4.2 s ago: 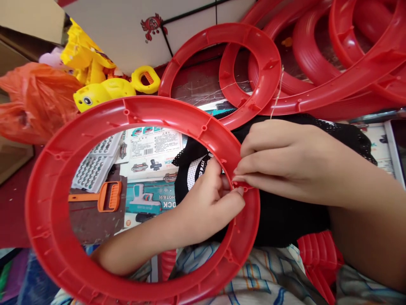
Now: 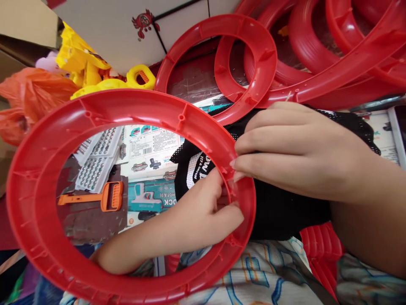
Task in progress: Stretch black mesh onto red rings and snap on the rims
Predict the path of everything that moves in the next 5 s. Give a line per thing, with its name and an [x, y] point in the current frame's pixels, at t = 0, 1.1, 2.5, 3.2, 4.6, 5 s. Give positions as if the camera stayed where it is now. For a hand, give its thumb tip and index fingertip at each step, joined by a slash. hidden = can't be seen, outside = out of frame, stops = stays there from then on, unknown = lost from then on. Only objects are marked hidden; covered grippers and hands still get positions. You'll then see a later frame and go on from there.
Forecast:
red plastic ring: [131, 198] [143, 199] [143, 201] [142, 198] [140, 210] [149, 208]
thin wire light string: [288, 98] [264, 111] [254, 114] [256, 117] hidden hidden
left hand: [239, 205]/[240, 191] [254, 216]/[252, 202] [245, 200]/[243, 193] [247, 201]/[243, 199] [241, 199]/[239, 198] [258, 219]/[252, 207]
right hand: [238, 164]/[244, 164] [235, 174]/[244, 182] [234, 175]/[245, 189] [233, 176]/[258, 194] [234, 161]/[234, 171] [237, 162]/[238, 176]

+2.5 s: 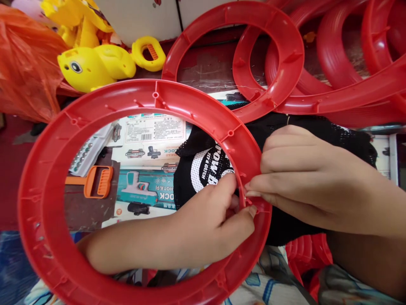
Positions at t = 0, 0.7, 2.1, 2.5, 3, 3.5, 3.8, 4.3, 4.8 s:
red plastic ring: [145, 197] [143, 193] [143, 207] [152, 206] [162, 203] [147, 203] [162, 210] [157, 214] [151, 213]
thin wire light string: [288, 120] [289, 124] hidden hidden hidden [297, 128] [294, 135] [313, 136] [311, 134]
left hand: [254, 207]/[251, 199] [255, 208]/[249, 205] [249, 205]/[247, 203] [266, 228]/[258, 214] [285, 200]/[264, 199] [251, 223]/[256, 199] [281, 222]/[259, 207] [267, 213]/[261, 189] unknown
right hand: [255, 182]/[259, 198] [253, 183]/[270, 203] [258, 167]/[251, 177] [261, 170]/[253, 182] [274, 166]/[264, 182] [252, 182]/[257, 195] [252, 190]/[272, 208] [274, 187]/[265, 202] [268, 183]/[259, 202]

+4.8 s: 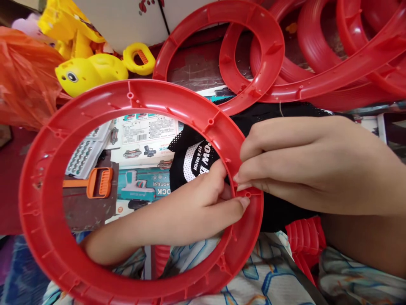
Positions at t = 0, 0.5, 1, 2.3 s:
red plastic ring: [141, 195] [146, 197] [139, 196] [127, 193]
thin wire light string: [281, 111] [286, 106] [280, 106] [272, 109]
right hand: [247, 161]/[244, 183] [241, 160]/[243, 173] [246, 150]/[242, 162] [237, 163]/[242, 178]

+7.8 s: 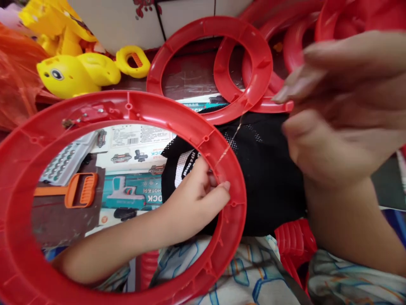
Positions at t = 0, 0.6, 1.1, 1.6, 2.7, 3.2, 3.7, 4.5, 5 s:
red plastic ring: [117, 205] [114, 211] [104, 210] [109, 217] [110, 205] [106, 198] [118, 203] [119, 205] [125, 212]
thin wire light string: [230, 144] [218, 139] [224, 134] [234, 133] [256, 166] [270, 145] [283, 140] [300, 109] [287, 127]
left hand: [231, 182]/[227, 170] [225, 173]/[222, 165] [226, 175]/[224, 162] [244, 184]/[241, 160] [232, 203]/[229, 177] [233, 207]/[232, 183] [243, 187]/[235, 182] [253, 209]/[252, 194] [255, 175]/[247, 163]

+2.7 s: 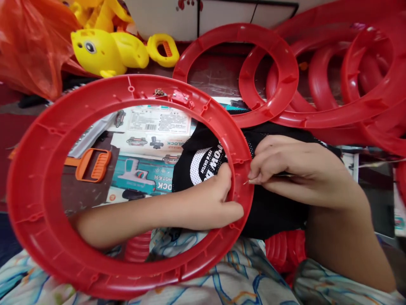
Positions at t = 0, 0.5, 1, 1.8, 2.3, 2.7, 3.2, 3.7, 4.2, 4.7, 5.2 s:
red plastic ring: [129, 186] [132, 179] [148, 187] [157, 189] [163, 195] [160, 200] [154, 197] [157, 193] [165, 195] [158, 196] [158, 195]
thin wire light string: [279, 176] [297, 161] [308, 158] [335, 136] [316, 148] [305, 150] [295, 152] [289, 149] [312, 178] [284, 167] [277, 164]
left hand: [242, 206]/[242, 181] [242, 210]/[242, 187] [257, 193]/[250, 187] [265, 214]/[266, 200] [275, 184]/[268, 172] [258, 186]/[259, 175] [256, 212]/[248, 201] [269, 191]/[260, 189] [256, 195]/[261, 183] [256, 195]/[256, 182] [254, 198]/[256, 168]
right hand: [256, 180]/[259, 188] [249, 172]/[255, 175] [251, 172]/[249, 173] [257, 165]/[266, 165] [253, 169]/[260, 165] [252, 174]/[255, 173] [255, 176]/[255, 181] [255, 166]/[255, 173] [259, 175]/[258, 180] [253, 171]/[254, 179] [258, 171]/[256, 173]

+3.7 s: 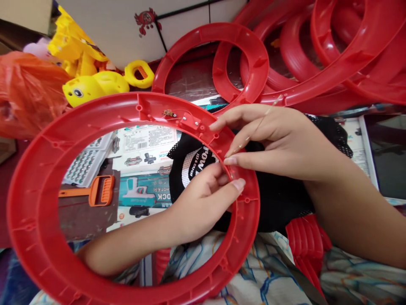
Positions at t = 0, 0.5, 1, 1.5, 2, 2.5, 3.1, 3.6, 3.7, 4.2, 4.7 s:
red plastic ring: [134, 202] [146, 202] [143, 205] [138, 204] [144, 206] [138, 205] [148, 206] stops
thin wire light string: [255, 130] [286, 153] [260, 149] [247, 147] [237, 149] [222, 159] [226, 161] [222, 160] [223, 160] [217, 160] [215, 150]
left hand: [252, 177]/[245, 177] [246, 184]/[247, 171] [245, 185]/[242, 171] [244, 188]/[239, 157] [263, 201]/[246, 166] [241, 188]/[234, 156] [255, 186]/[243, 167] [245, 178]/[240, 165] [245, 179]/[240, 169] [245, 184]/[244, 173] [242, 183]/[238, 176]
right hand: [228, 155]/[230, 162] [235, 163]/[237, 168] [233, 161]/[234, 169] [231, 159]/[230, 161] [223, 157]/[226, 159] [222, 159]/[224, 158] [223, 162]/[226, 161] [220, 163]/[223, 161] [220, 163]/[225, 161] [220, 164]/[220, 165] [216, 157]/[217, 149]

